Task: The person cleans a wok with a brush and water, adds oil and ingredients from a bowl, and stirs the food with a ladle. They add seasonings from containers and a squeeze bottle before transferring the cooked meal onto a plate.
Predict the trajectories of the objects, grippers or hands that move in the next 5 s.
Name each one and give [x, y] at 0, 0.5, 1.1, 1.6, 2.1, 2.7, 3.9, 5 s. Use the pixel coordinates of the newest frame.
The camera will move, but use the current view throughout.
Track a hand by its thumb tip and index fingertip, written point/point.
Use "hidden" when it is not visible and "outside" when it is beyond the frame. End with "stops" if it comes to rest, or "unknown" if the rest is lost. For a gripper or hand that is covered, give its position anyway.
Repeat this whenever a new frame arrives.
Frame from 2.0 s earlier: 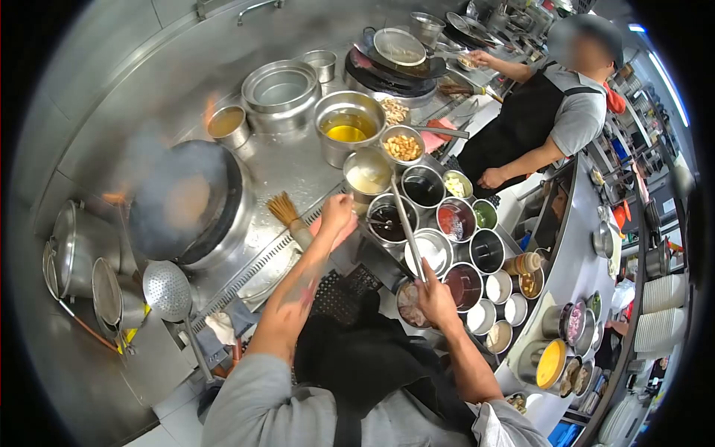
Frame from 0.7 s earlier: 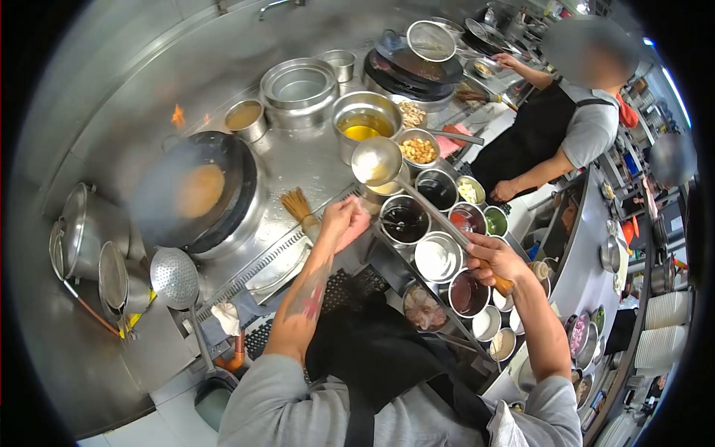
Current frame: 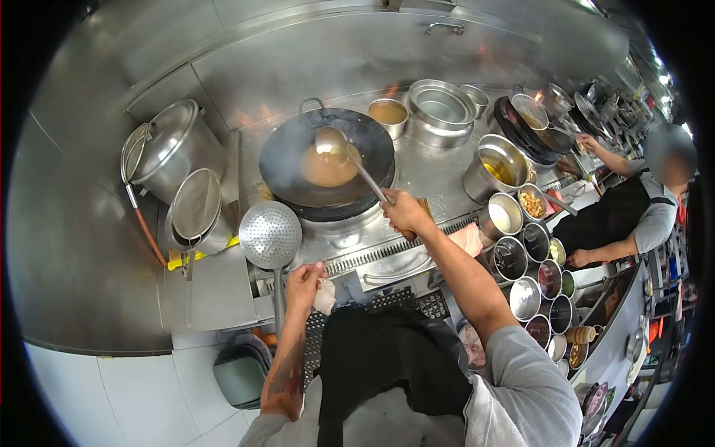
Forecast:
long steel ladle with wooden handle: [363, 174] [376, 157] [355, 178] [436, 195] [450, 237] stops
white cloth: [324, 295] [324, 293] [326, 291] [359, 305] [457, 335] [491, 379] [338, 332] [471, 398]
small steel bowl: outside outside outside outside outside outside [387, 135] outside
left hand: [320, 264]/[324, 269] [328, 283]/[305, 287] [328, 284]/[333, 283] [357, 308]/[371, 297] [458, 336]/[462, 336] [493, 384]/[494, 381] [339, 336]/[351, 327] [473, 401]/[474, 398]
right hand: [390, 205]/[390, 193] [394, 198]/[393, 180] [393, 210]/[387, 189] [444, 266]/[451, 242] [519, 348]/[522, 341] outside [403, 146]/[410, 139] outside

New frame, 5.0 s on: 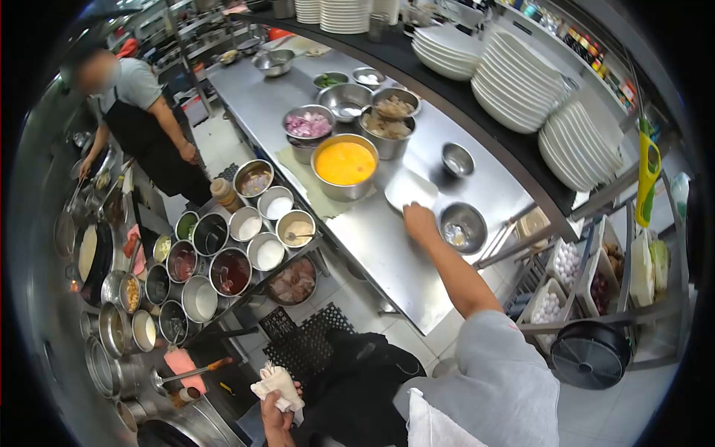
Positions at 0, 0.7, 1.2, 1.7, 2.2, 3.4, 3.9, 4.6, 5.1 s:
long steel ladle with wooden handle: [190, 374] [190, 374] [161, 383] outside outside [94, 350] outside outside outside
black wok: [165, 436] [165, 436] outside outside outside outside outside outside outside
white cloth: [278, 390] outside outside outside outside outside outside outside outside
left hand: [276, 393]/[283, 376] outside outside outside outside outside outside outside outside
right hand: [407, 214]/[409, 215] outside [189, 406]/[195, 394] outside outside [107, 381]/[103, 373] outside outside outside

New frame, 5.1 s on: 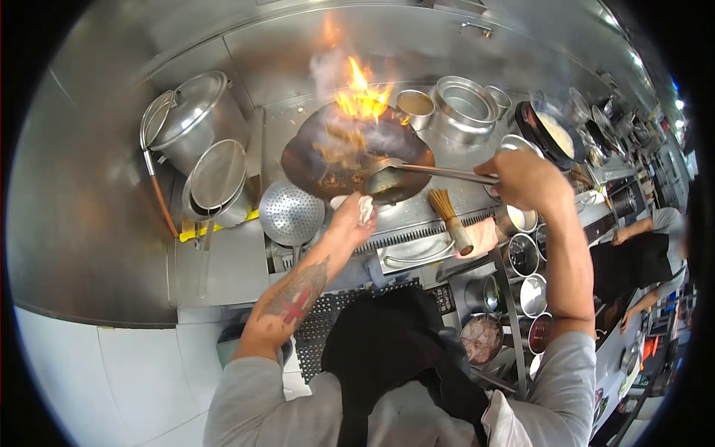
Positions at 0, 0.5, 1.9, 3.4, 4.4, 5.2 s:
long steel ladle with wooden handle: [430, 171] [402, 171] [424, 189] outside outside outside
black wok: [356, 156] [352, 157] [363, 145] [395, 186] stops
white cloth: [360, 207] [363, 197] [359, 226] [435, 388] [443, 399] [427, 357]
left hand: [359, 190]/[367, 195] [363, 185]/[369, 190] [366, 225]/[364, 221] [446, 389]/[441, 391] [451, 402]/[448, 402] [433, 358]/[433, 362]
right hand: [493, 185]/[475, 167] [420, 209]/[416, 201] [457, 208]/[457, 214] outside outside outside

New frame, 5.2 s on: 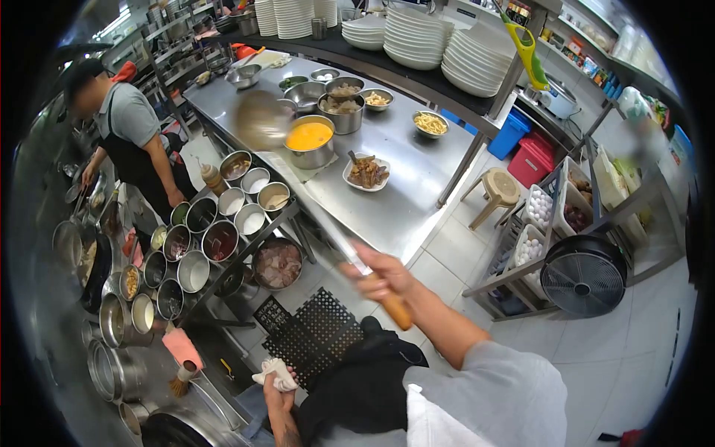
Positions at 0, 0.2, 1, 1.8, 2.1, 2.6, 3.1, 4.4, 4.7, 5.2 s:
long steel ladle with wooden handle: [315, 210] [153, 341] [101, 414] [89, 386] [106, 442] [112, 443] [86, 369] [84, 375] [88, 378] [103, 442]
black wok: [179, 432] [179, 432] [179, 432] [179, 432] outside outside outside stops
white cloth: [276, 374] [250, 396] outside outside outside outside outside hidden hidden hidden
left hand: [272, 371]/[280, 363] [244, 398]/[250, 383] outside outside outside outside outside outside outside outside
right hand: [362, 259]/[337, 245] [261, 360]/[267, 356] [115, 421]/[114, 421] [96, 371]/[100, 374] [104, 399]/[109, 405] [131, 396]/[131, 395] [100, 358]/[101, 355] [107, 361]/[105, 357] [92, 364]/[94, 367] [105, 404]/[111, 409]

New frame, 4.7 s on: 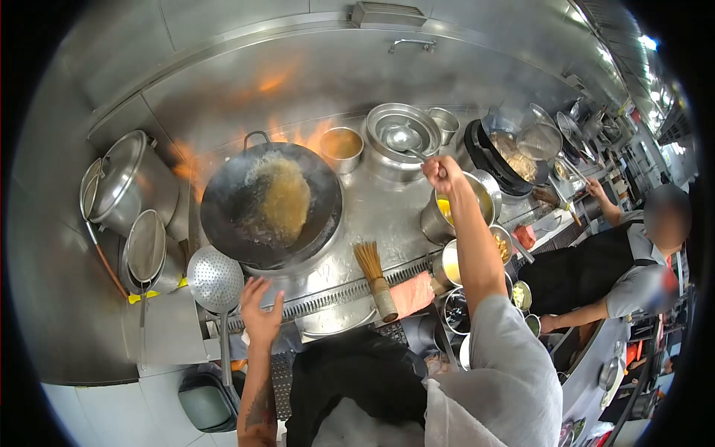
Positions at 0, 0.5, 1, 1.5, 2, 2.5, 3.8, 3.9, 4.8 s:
long steel ladle with wooden handle: [418, 155] [358, 199] [271, 243] [223, 267] [243, 264] [197, 213] [395, 276] stops
white cloth: hidden hidden [257, 345] [257, 345] [257, 345] [257, 345] [257, 345] [257, 345] [250, 331]
bamboo wok brush: [375, 280] [375, 280] [376, 276] [346, 195] [279, 196] [329, 211] [437, 276] [431, 265] [260, 232]
left hand: [281, 295]/[270, 282] [286, 264]/[284, 261] [260, 274]/[272, 280] [220, 314]/[214, 309] [222, 301]/[231, 301] [146, 239]/[144, 238] [416, 323]/[412, 329] [395, 331]/[388, 336] [243, 327]/[255, 315]
right hand: [429, 157]/[425, 159] [389, 236]/[378, 241] [362, 287]/[373, 280] [346, 217]/[351, 199] [282, 208]/[285, 204] [333, 229]/[338, 219] [438, 320]/[450, 290] [426, 317]/[441, 285] [257, 225]/[261, 219]

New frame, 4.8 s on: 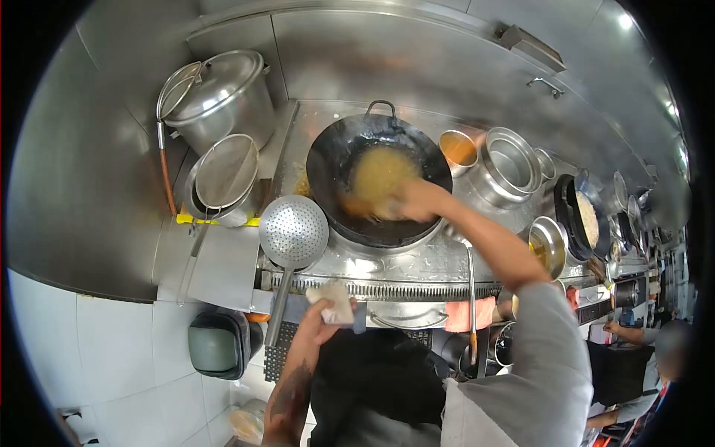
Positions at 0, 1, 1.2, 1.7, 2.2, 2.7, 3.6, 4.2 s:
black wok: [379, 178] [369, 172] [368, 172] [369, 173] [368, 173] [366, 170] [377, 196] [426, 207]
white cloth: [332, 303] [341, 226] [340, 226] [340, 225] [341, 228] [340, 226] [308, 214] [349, 255]
bamboo wok brush: [378, 207] [364, 203] [388, 165] [356, 204] [404, 202] [405, 203] [468, 249] [404, 257]
left hand: [329, 298]/[342, 288] [357, 227]/[355, 229] [354, 225]/[352, 231] [354, 224]/[353, 228] [353, 222]/[354, 228] [353, 223]/[355, 230] [320, 216]/[316, 221] [356, 271]/[339, 243]
right hand: [397, 203]/[396, 197] [372, 206]/[379, 204] [381, 174]/[386, 174] [367, 210]/[368, 199] [406, 214]/[406, 205] [409, 216]/[408, 205] [471, 271]/[471, 270] [405, 296]/[405, 288]

